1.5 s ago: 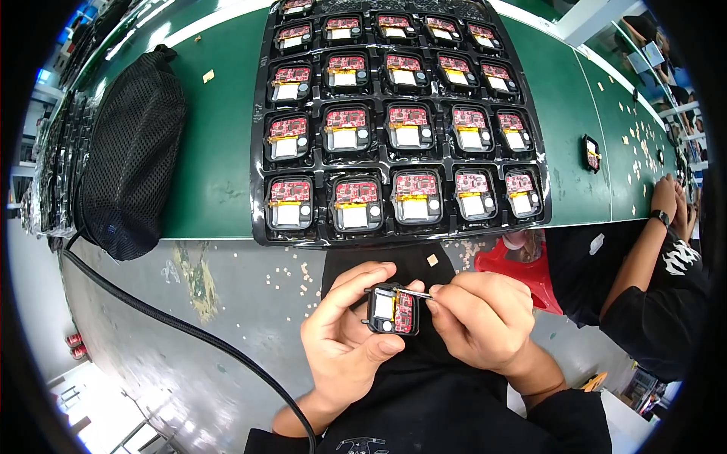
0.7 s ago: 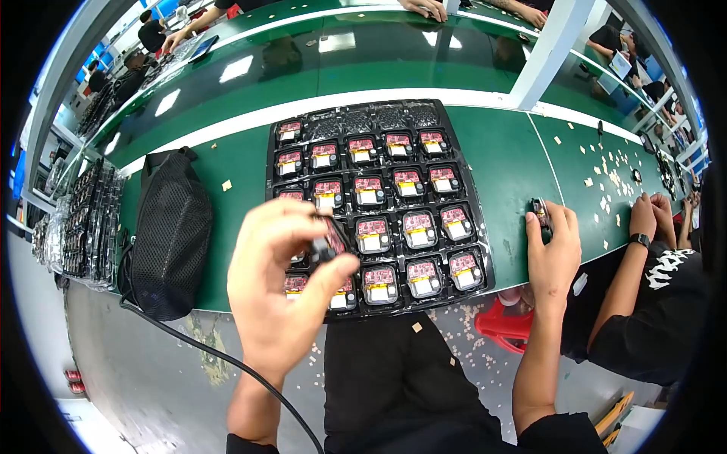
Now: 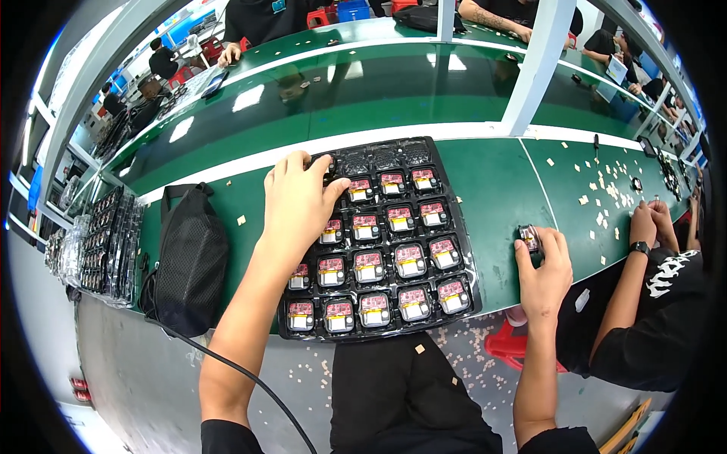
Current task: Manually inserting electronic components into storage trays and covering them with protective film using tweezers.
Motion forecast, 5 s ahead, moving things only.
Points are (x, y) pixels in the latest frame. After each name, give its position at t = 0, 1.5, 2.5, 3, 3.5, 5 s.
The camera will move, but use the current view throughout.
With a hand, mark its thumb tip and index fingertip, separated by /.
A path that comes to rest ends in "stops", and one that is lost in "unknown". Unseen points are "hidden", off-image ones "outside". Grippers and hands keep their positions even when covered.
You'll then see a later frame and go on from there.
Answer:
black watch module with red circuit board: (529, 239) (380, 368) (379, 368) (380, 368) (384, 372) (359, 161)
metal tweezers: hidden (410, 357) (406, 358) (414, 358) (414, 361) (492, 252)
left hand: (338, 178)/(323, 158) (398, 399)/(378, 341) (399, 395)/(380, 342) (401, 395)/(384, 340) (405, 398)/(387, 343) (372, 171)/(354, 160)
right hand: (522, 246)/(534, 232) (422, 360)/(418, 354) (420, 360)/(416, 354) (426, 360)/(421, 352) (423, 362)/(419, 355) (495, 257)/(497, 250)

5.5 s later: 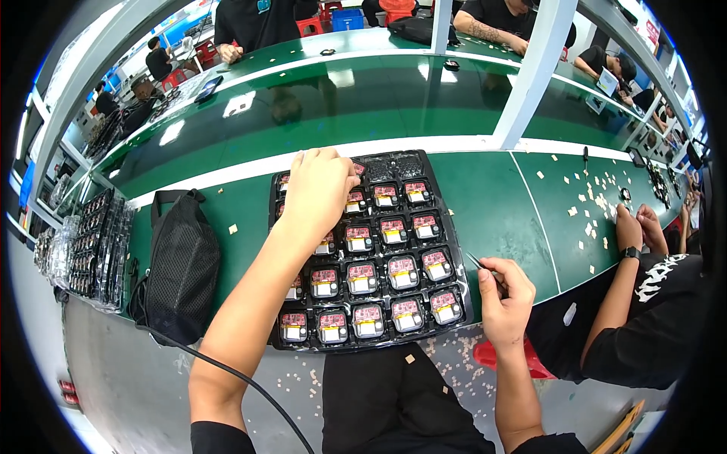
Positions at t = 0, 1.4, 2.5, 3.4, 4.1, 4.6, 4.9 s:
black watch module with red circuit board: hidden hidden hidden hidden (542, 239) (489, 294) (367, 383)
metal tweezers: (479, 266) hidden (481, 253) (459, 229) (525, 262) (473, 346) (414, 411)
left hand: (349, 178)/(347, 171) (362, 175)/(352, 168) (291, 240)/(283, 210) (277, 275)/(274, 250) (269, 274)/(269, 250) (295, 377)/(262, 330) (373, 425)/(349, 352)

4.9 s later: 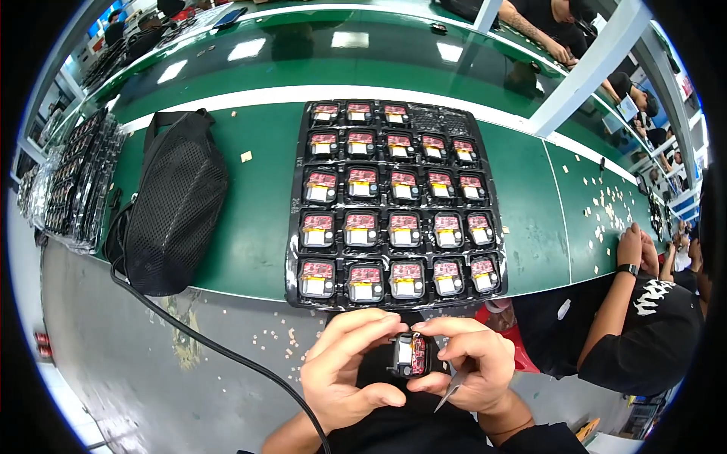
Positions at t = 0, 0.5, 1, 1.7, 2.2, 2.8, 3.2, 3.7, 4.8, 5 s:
black watch module with red circuit board: (410, 354) (375, 354) (375, 351) (379, 354) (386, 354) (386, 355) (384, 355) (380, 352) (393, 348) (393, 346)
metal tweezers: (453, 386) (409, 340) (402, 338) (407, 340) (409, 341) (410, 343) (408, 342) (408, 339) (416, 336) (417, 336)
left hand: (412, 403)/(386, 317) (382, 387)/(367, 320) (385, 385)/(365, 316) (393, 388)/(369, 323) (405, 385)/(376, 328) (404, 383)/(377, 326) (396, 384)/(379, 324) (391, 378)/(375, 314) (406, 372)/(385, 313) (407, 370)/(385, 312)
right hand: (401, 390)/(441, 350) (404, 349)/(417, 325) (412, 342)/(412, 329) (410, 347)/(415, 333) (413, 347)/(416, 334) (418, 348)/(421, 336) (412, 349)/(416, 333) (414, 345)/(417, 331) (417, 343)/(424, 330) (417, 342)/(424, 329)

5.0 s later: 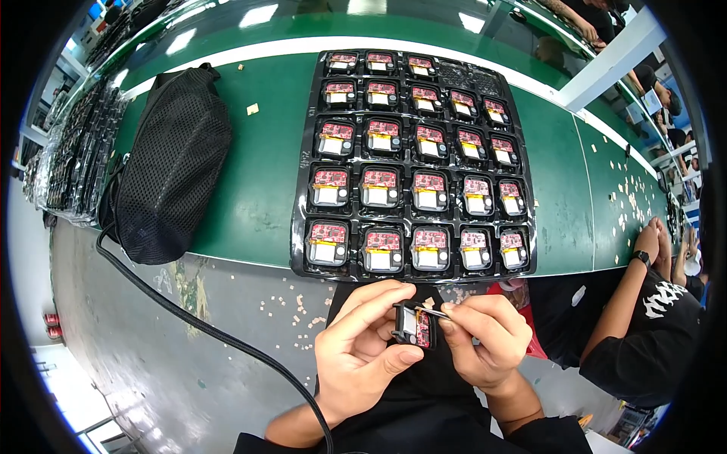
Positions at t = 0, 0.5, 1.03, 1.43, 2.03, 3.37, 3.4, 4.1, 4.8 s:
black watch module with red circuit board: (415, 326) (417, 325) (407, 325) (409, 326) (412, 327) (410, 329) (411, 329) (458, 269) (454, 85)

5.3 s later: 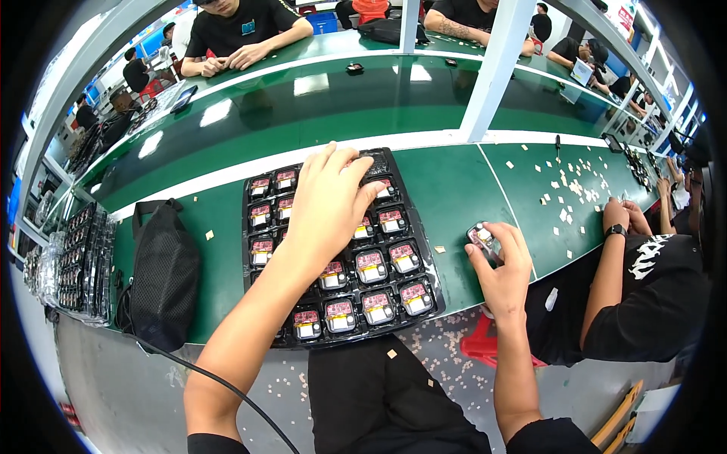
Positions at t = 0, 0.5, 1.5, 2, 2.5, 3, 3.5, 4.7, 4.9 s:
black watch module with red circuit board: (484, 242) (401, 361) (347, 363) (350, 364) (354, 367) (348, 366) (351, 367) (369, 183) (371, 162)
metal tweezers: hidden (449, 381) (388, 350) (389, 352) (389, 353) (383, 354) (382, 354) (462, 250) (456, 255)
left hand: (377, 189)/(366, 167) (386, 358)/(414, 326) (367, 387)/(355, 341) (369, 387)/(358, 340) (372, 390)/(360, 342) (363, 386)/(352, 341) (365, 387)/(351, 340) (388, 191)/(378, 168) (327, 302)/(328, 279)
right hand: (474, 250)/(488, 230) (410, 390)/(431, 351) (395, 351)/(391, 342) (393, 354)/(394, 345) (393, 356)/(395, 346) (391, 356)/(386, 347) (391, 358)/(386, 347) (467, 255)/(467, 248) (463, 259)/(465, 253)

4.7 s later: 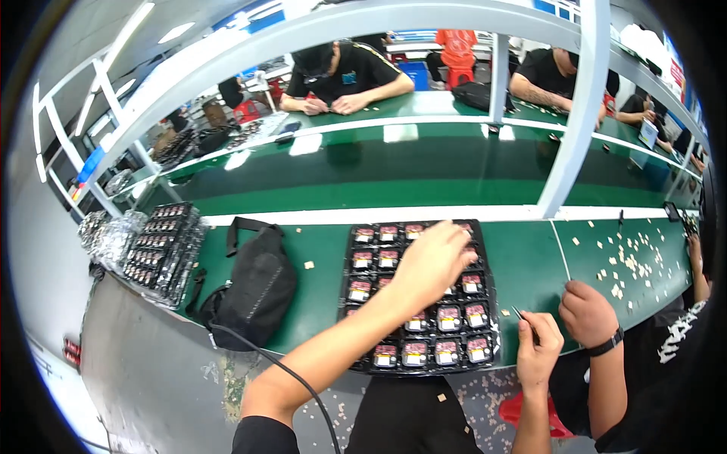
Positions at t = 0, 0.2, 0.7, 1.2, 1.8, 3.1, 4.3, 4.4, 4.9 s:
black watch module with red circuit board: (456, 251) (459, 232) stops
metal tweezers: (520, 316) (514, 319) (522, 319) (514, 314) (514, 314) (566, 374) (432, 345) (435, 347) hidden
clear plastic tray cover: hidden hidden hidden (178, 71) (159, 18) (457, 276) (379, 303) (378, 304) (415, 298)
left hand: (470, 259)/(464, 238) (403, 342)/(410, 323) (206, 372)/(214, 376) (149, 87)/(152, 77) (142, 70)/(141, 66) (303, 346)/(317, 342) (362, 418)/(365, 419) (371, 414)/(375, 415) (381, 404)/(385, 404)
right hand: (523, 320)/(525, 314) (520, 323)/(522, 319) (525, 320)/(526, 318) (520, 317)/(519, 313) (518, 315)/(518, 311) (530, 387)/(534, 360) (438, 364)/(432, 356) (444, 365)/(438, 356) (462, 384)/(454, 375)

